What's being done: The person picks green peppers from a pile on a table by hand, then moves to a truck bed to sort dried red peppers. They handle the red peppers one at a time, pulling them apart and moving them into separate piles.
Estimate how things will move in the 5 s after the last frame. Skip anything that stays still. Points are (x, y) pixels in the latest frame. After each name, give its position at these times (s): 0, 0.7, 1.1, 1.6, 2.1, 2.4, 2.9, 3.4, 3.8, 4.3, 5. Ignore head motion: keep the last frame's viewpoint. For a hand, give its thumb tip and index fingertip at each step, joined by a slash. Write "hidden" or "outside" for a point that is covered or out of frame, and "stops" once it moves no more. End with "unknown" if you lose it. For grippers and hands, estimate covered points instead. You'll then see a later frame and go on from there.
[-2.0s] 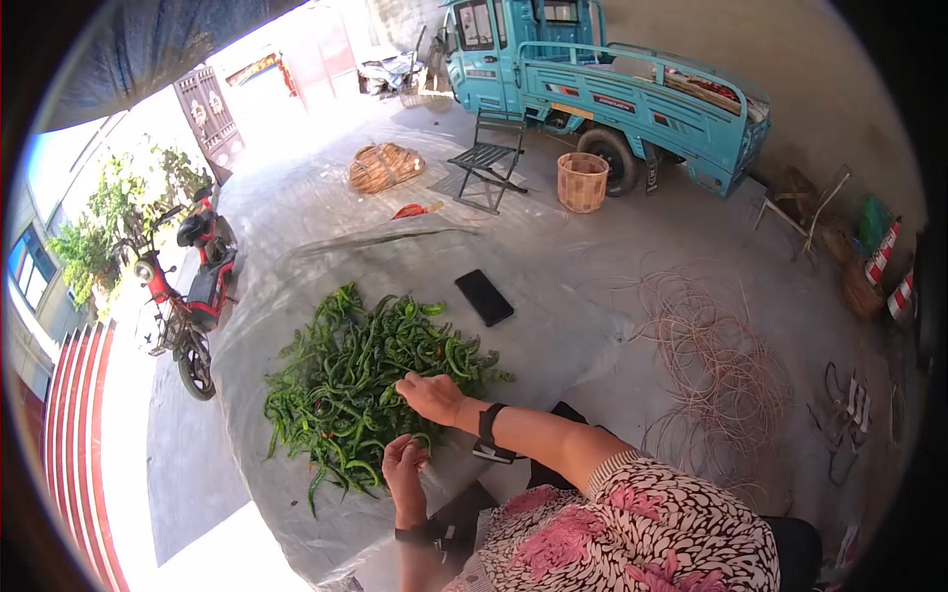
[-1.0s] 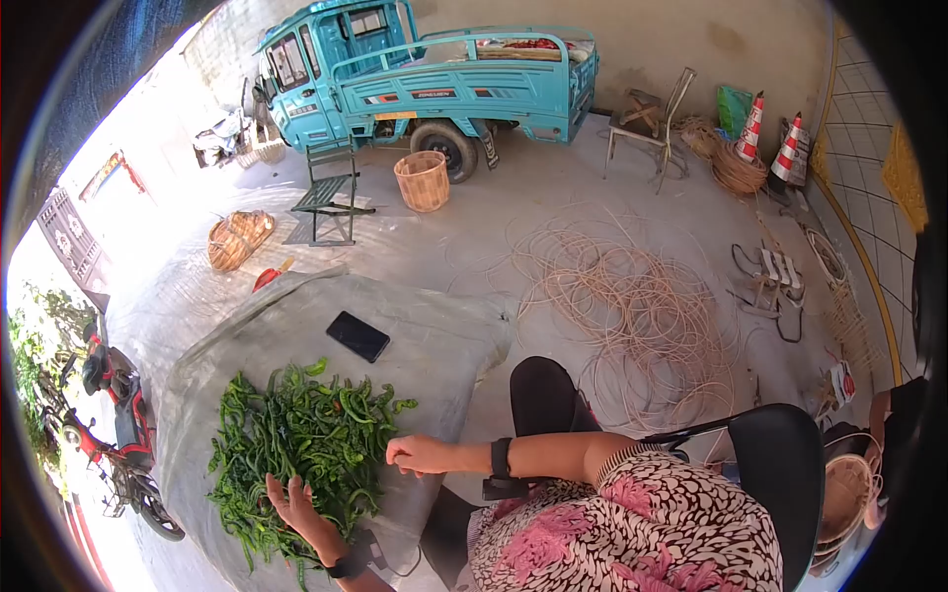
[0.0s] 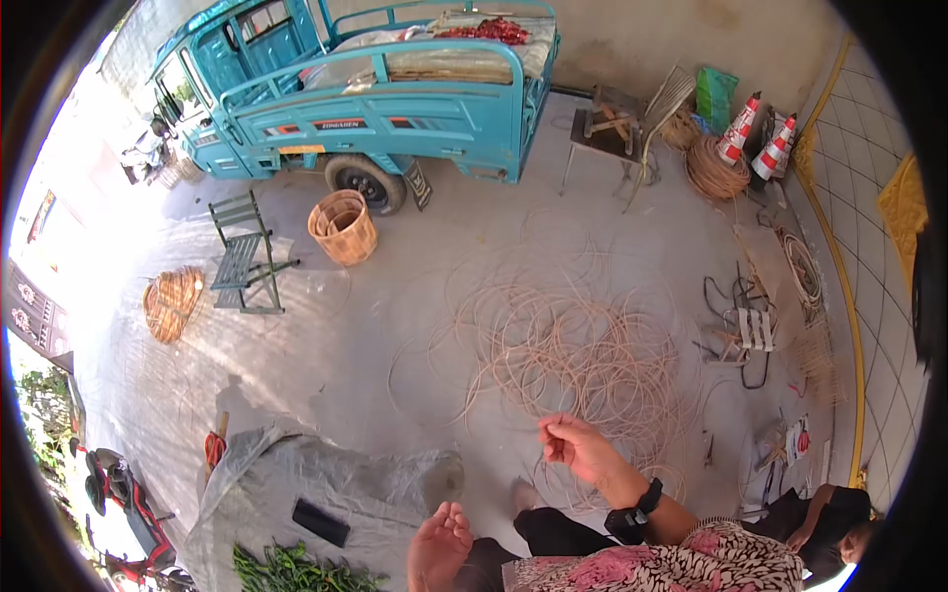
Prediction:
dried red pepper: hidden hidden hidden hidden (518, 19) (508, 21) (492, 18) hidden hidden hidden hidden
dried red pepper: hidden hidden hidden hidden hidden hidden (507, 6) (506, 21) (492, 20) hidden hidden
left hand: (436, 515)/(441, 506) (503, 55)/(504, 56) (527, 14)/(525, 16) (512, 25)/(511, 26) (512, 14)/(515, 16) (505, 17)/(502, 18) (493, 15)/(488, 18) (504, 21)/(501, 23) (494, 21)/(488, 25) (509, 18)/(499, 19) (494, 24)/(486, 26)
right hand: (554, 427)/(542, 426) (604, 55)/(598, 55) (540, 28)/(540, 28) (517, 38)/(519, 34) (529, 14)/(525, 14) (517, 31)/(514, 29) (511, 7)/(504, 4) (502, 13)/(501, 19) (502, 23)/(491, 17) (503, 14)/(498, 14) (494, 20)/(483, 17)

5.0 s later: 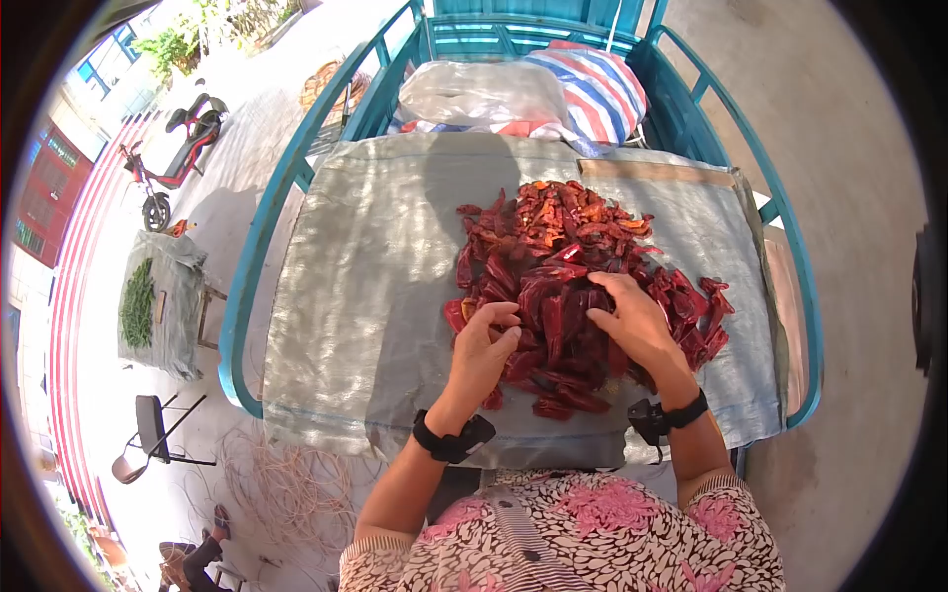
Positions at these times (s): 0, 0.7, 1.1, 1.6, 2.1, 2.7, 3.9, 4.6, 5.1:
dried red pepper: hidden hidden (690, 316) (648, 359) hidden hidden hidden hidden hidden
dried red pepper: hidden hidden hidden hidden (686, 308) (628, 364) hidden hidden hidden
left hand: (519, 330)/(517, 307) (592, 372)/(583, 342) (574, 357)/(563, 328) (640, 363)/(640, 330) (512, 313)/(496, 277) (614, 383)/(615, 373) (632, 375)/(630, 350) (622, 384)/(623, 359) (630, 328)/(604, 282)
right hand: (593, 314)/(597, 278) (664, 320)/(663, 298) (683, 328)/(694, 302) (658, 374)/(658, 346) (676, 323)/(696, 299) (649, 371)/(651, 342) (656, 394)/(651, 387) (686, 366)/(701, 345) (693, 358)/(707, 348)

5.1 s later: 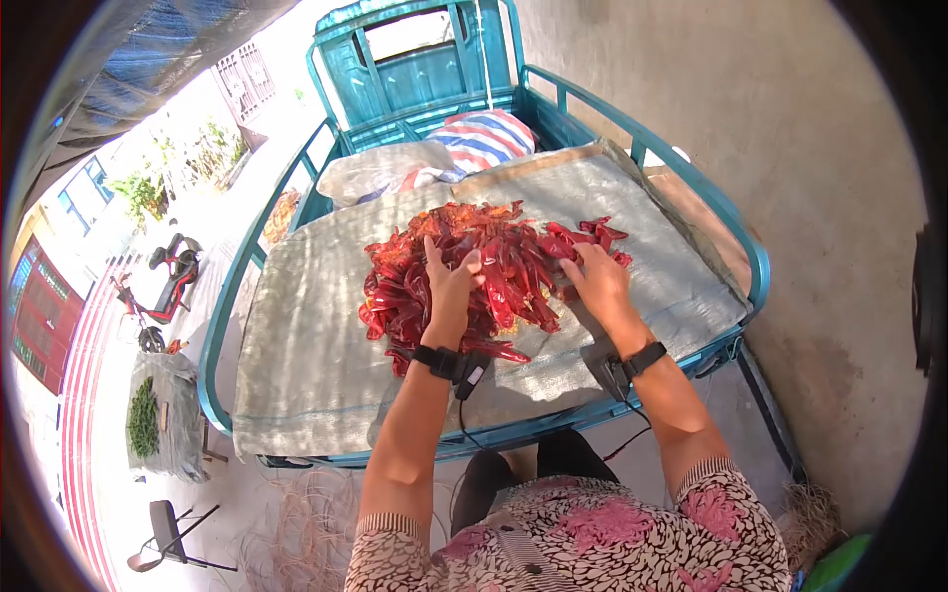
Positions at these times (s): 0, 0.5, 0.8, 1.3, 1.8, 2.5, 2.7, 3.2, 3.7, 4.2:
dried red pepper: hidden hidden (609, 263) (616, 267) (508, 313) hidden hidden hidden hidden hidden
dried red pepper: hidden hidden hidden hidden hidden (594, 266) (574, 289) hidden hidden hidden
left hand: (473, 252)/(449, 235) (468, 345)/(471, 336) (373, 294)/(380, 272) (436, 271)/(405, 231) (507, 342)/(497, 324) (494, 365)/(497, 342) (488, 363)/(491, 337) (487, 347)/(484, 328) (490, 343)/(484, 326) (484, 341)/(479, 333)
right hand: (564, 264)/(576, 252) (575, 299)/(579, 291) (620, 264)/(621, 244) (632, 264)/(634, 252) (591, 280)/(591, 268) (615, 253)/(617, 248) (593, 264)/(588, 261) (521, 336)/(518, 323) (520, 333)/(516, 327) (554, 271)/(554, 253)

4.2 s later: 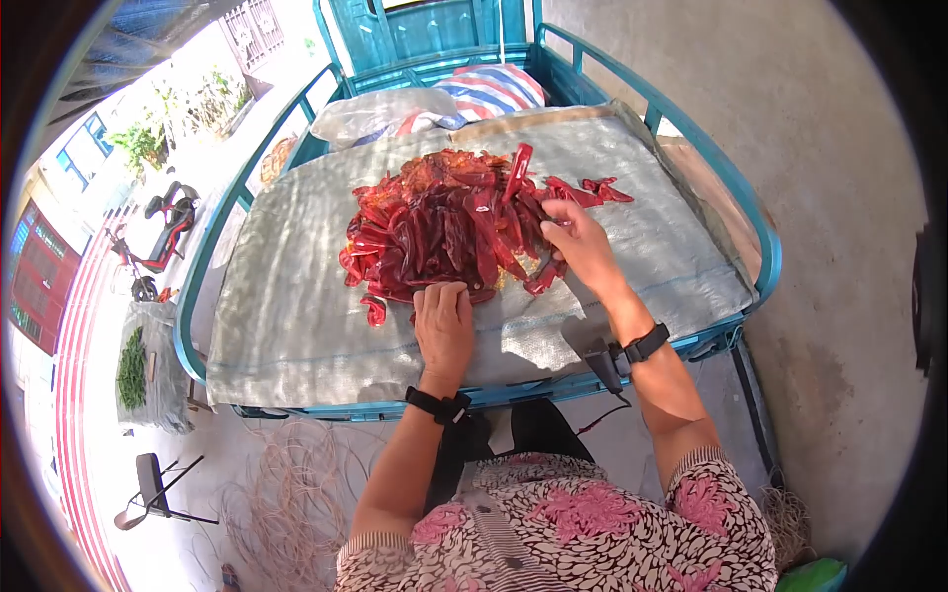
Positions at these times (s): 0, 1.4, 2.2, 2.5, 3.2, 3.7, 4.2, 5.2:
wide dried red pepper: hidden (573, 187) (583, 267) (580, 265) (464, 284) (441, 257) (418, 203) hidden
dried red pepper: hidden hidden hidden hidden hidden hidden (606, 189) (452, 221)
left hand: (465, 295)/(461, 285) (464, 303)/(463, 289) (463, 300)/(463, 292) (471, 301)/(464, 293) (465, 297)/(459, 297) (436, 262)/(449, 274) (416, 206)/(432, 207) (441, 225)/(442, 213)
right hand: (549, 225)/(550, 205) (576, 196)/(570, 171) (588, 264)/(586, 243) (588, 258)/(582, 241) (470, 276)/(467, 273) (553, 200)/(544, 196) (605, 198)/(612, 183) (513, 173)/(511, 175)

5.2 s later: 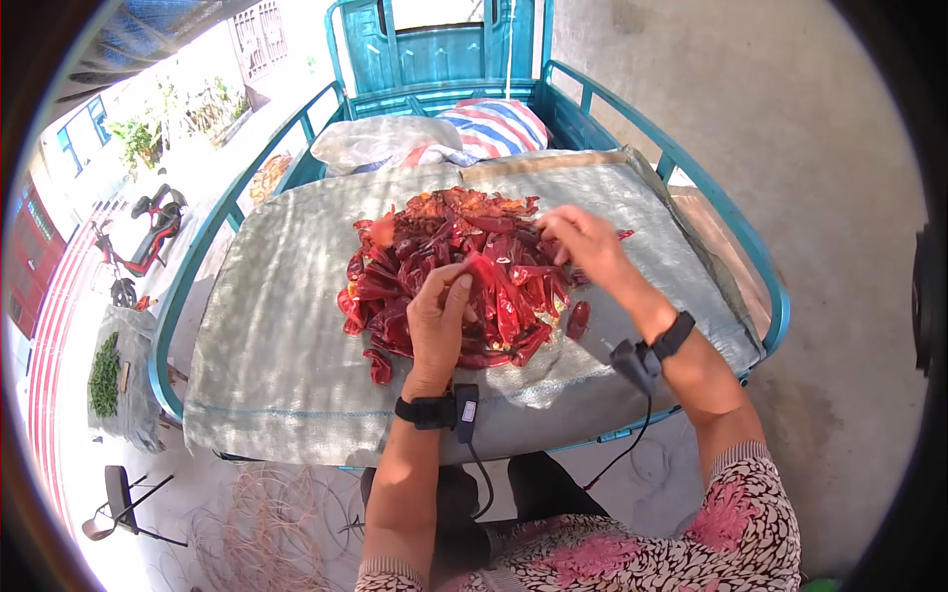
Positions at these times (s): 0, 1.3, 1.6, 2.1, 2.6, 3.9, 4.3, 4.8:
dried red pepper: hidden hidden hidden hidden (579, 249) (582, 242) (599, 234) hidden
left hand: (467, 280)/(468, 266) (488, 310)/(469, 266) (471, 310)/(448, 265) (455, 301)/(436, 259) (470, 310)/(470, 289) (401, 290)/(404, 278) (422, 249)/(430, 238) (451, 156)/(456, 146)
right hand: (548, 228)/(543, 228) (583, 240)/(587, 220) (583, 245)/(583, 227) (572, 255)/(565, 242) (600, 269)/(597, 263) (608, 246)/(612, 221) (605, 251)/(603, 227) (586, 264)/(579, 249)

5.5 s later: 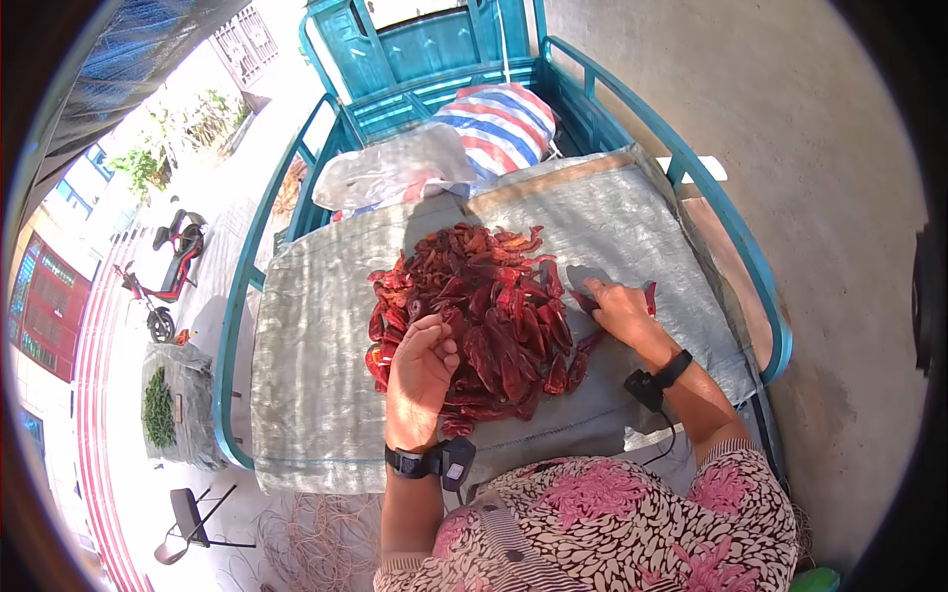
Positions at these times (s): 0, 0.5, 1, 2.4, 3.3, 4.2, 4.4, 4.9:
dried red pepper: hidden hidden hidden hidden hidden (540, 307) (538, 307) (535, 329)
left hand: (432, 328)/(434, 317) (446, 327)/(452, 315) (466, 322)/(472, 306) (457, 336)/(470, 321) (514, 336)/(517, 314) (507, 336)/(512, 320) (506, 333)/(510, 319) (518, 334)/(522, 323)
right hand: (595, 314)/(590, 286) (558, 292)/(553, 271) (613, 280)/(612, 264) (535, 285)/(531, 255) (554, 318)/(553, 299) (591, 289)/(602, 278) (548, 314)/(559, 294) (548, 300)/(549, 288)

